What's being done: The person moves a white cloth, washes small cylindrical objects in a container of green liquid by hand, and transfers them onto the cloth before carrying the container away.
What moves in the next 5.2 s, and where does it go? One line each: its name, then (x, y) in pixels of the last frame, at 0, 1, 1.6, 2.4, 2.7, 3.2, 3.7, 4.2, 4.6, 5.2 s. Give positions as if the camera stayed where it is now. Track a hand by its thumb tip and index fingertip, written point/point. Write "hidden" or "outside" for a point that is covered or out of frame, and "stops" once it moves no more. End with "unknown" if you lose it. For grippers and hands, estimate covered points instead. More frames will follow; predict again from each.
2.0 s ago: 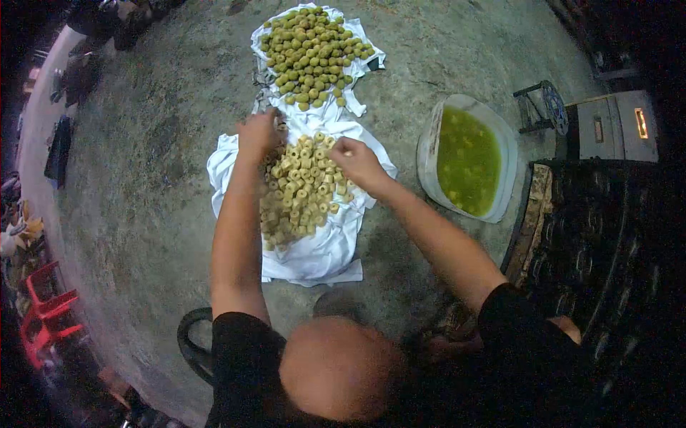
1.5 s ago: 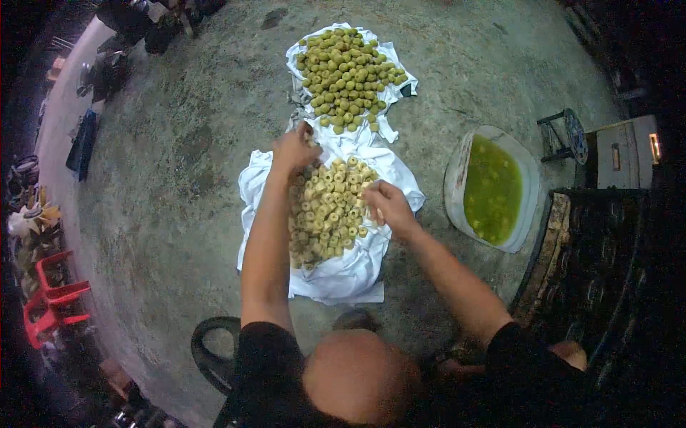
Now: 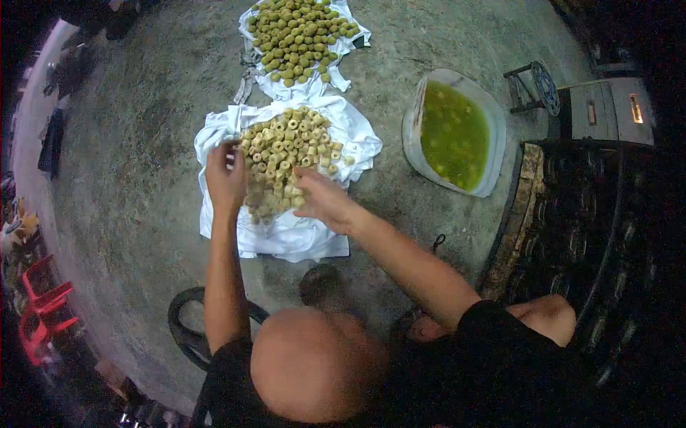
handful of small cream cylindrical rollers: hidden hidden hidden (431, 160) (427, 162) (424, 158) (427, 165) (425, 161) (453, 144) (431, 136)
left hand: (241, 152)/(237, 144) (312, 223)/(313, 197) (304, 220)/(304, 200) (324, 232)/(324, 215) (327, 230)/(332, 212) (328, 232)/(332, 219) (329, 233)/(334, 222) (335, 232)/(338, 224) (328, 234)/(332, 224) (323, 227)/(326, 215)
right hand: (299, 187)/(295, 173) (399, 151)/(399, 140) (415, 119)/(421, 103) (420, 140)/(416, 135) (412, 142)/(410, 135) (412, 156)/(409, 144) (413, 160)/(409, 144) (416, 144)/(415, 134) (444, 127)/(440, 122) (441, 110)/(426, 108)

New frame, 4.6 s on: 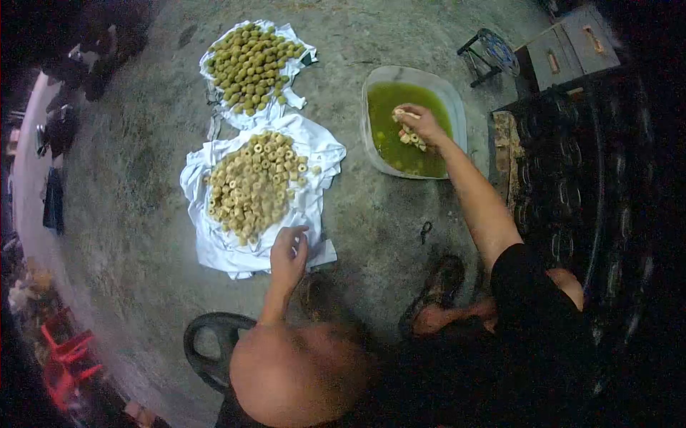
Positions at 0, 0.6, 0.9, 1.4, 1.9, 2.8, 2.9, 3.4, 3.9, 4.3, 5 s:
handful of small cream cylindrical rollers: (409, 131) (376, 128) (277, 163) (278, 169) hidden hidden hidden hidden hidden hidden hidden
left hand: (303, 240)/(305, 230) (298, 234)/(299, 223) (280, 214)/(280, 204) (264, 216)/(263, 206) (267, 213)/(266, 204) (323, 223)/(321, 206) (325, 224)/(323, 208) (314, 247)/(314, 231) (314, 241)/(313, 228) (314, 242)/(314, 231) (308, 238)/(311, 227)
right hand: (396, 117)/(393, 114) (377, 100)/(366, 103) (267, 168)/(269, 151) (267, 184)/(256, 163) (267, 185)/(261, 152) (400, 125)/(401, 112) (402, 150)/(403, 133) (422, 168)/(420, 147) (431, 170)/(432, 146) (428, 176)/(428, 156) (415, 174)/(413, 159)

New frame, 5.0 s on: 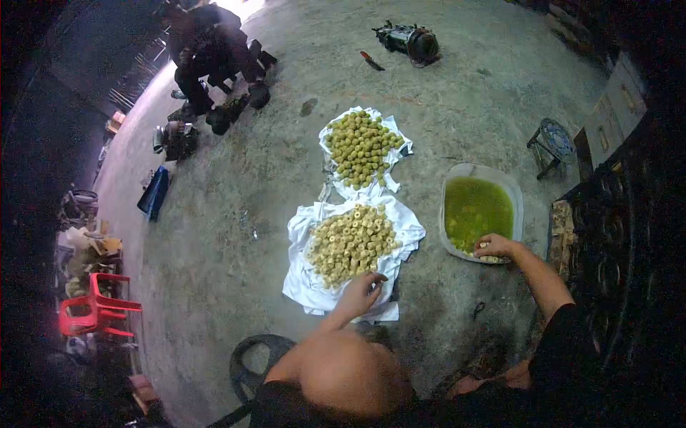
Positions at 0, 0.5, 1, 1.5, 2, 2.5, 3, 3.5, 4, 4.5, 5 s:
handful of small cream cylindrical rollers: (489, 255) (490, 255) (488, 253) (491, 237) (494, 216) (486, 228) (483, 222) (481, 223) (479, 223) (484, 218) (352, 236)
left hand: (380, 287)/(384, 281) (398, 222)/(400, 213) (337, 269)/(337, 263) (346, 261)/(348, 255) (350, 264)/(354, 261) (350, 266)/(355, 264) (354, 264)/(358, 262) (357, 264)/(361, 263) (361, 261)/(365, 259) (355, 266)/(357, 266) (306, 272)/(306, 265)
right hand: (475, 257)/(477, 245) (476, 256)/(481, 248) (477, 259)/(477, 246) (480, 238)/(482, 232) (499, 201)/(491, 203) (492, 214)/(482, 213) (489, 205)/(480, 204) (487, 209)/(477, 203) (483, 205)/(474, 206) (473, 203)/(473, 206) (340, 242)/(344, 234)

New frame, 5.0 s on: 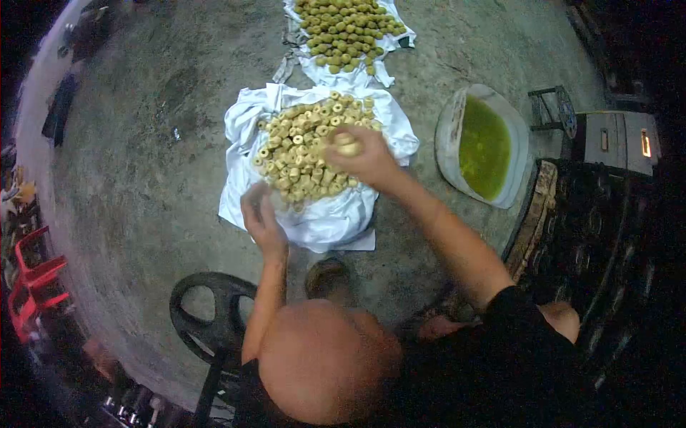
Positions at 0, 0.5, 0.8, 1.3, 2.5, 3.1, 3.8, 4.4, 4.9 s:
handful of small cream cylindrical rollers: hidden hidden hidden hidden (469, 182) (468, 179) (468, 179) (508, 133) (494, 154)
left hand: (264, 197)/(262, 185) (252, 159)/(257, 142) (257, 158)/(261, 143) (268, 157)/(259, 144) (249, 195)/(244, 184) (244, 195)/(239, 185) (238, 156)/(235, 145) (229, 148)/(218, 140) (220, 158)/(214, 150)
right hand: (327, 153)/(329, 140) (282, 185)/(266, 163) (287, 190)/(265, 159) (494, 123)/(500, 111) (458, 173)/(454, 165) (453, 173)/(452, 165) (454, 173)/(453, 171) (519, 123)/(506, 119) (511, 140)/(497, 134)

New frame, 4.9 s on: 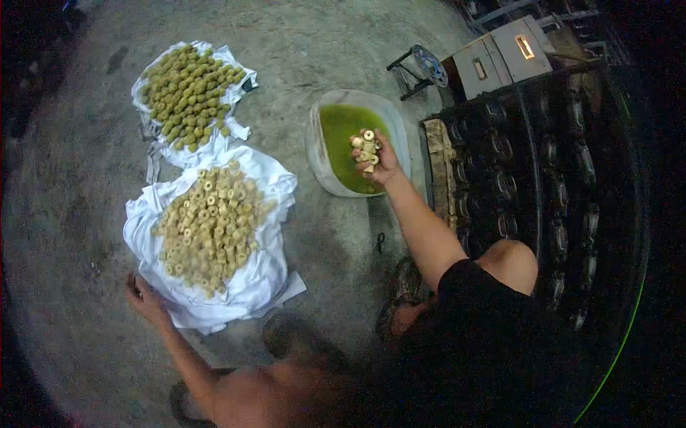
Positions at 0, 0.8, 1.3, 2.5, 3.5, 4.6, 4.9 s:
handful of small cream cylindrical rollers: (367, 150) (374, 141) (130, 245) hidden hidden hidden hidden
left hand: (137, 277)/(130, 271) (134, 291)/(127, 285) (120, 265)/(124, 247) (134, 274)/(129, 267) (165, 299)/(160, 290) (159, 304)/(155, 297) (161, 306)/(156, 298)
right hand: (378, 128)/(362, 130) (379, 124)/(363, 123) (127, 264)/(128, 259) (353, 132)/(355, 120) (338, 189)/(327, 179) (358, 156)/(358, 145) (360, 146)/(358, 147)

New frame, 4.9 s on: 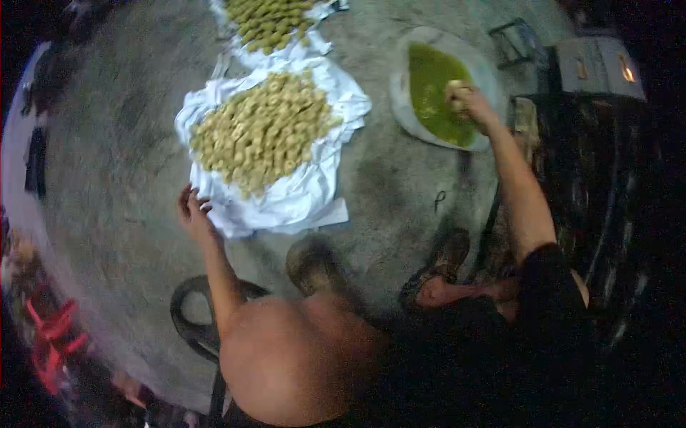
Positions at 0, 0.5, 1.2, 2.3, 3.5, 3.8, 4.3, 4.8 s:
handful of small cream cylindrical rollers: (458, 96) (456, 74) (282, 203) (275, 204) stops
right hand: (446, 89)/(443, 91) (468, 53)/(451, 56) (285, 215)/(276, 205) (430, 109)/(428, 85) (432, 138)/(430, 126) (430, 138)/(429, 134) (425, 136)/(424, 123) (426, 127)/(424, 126)

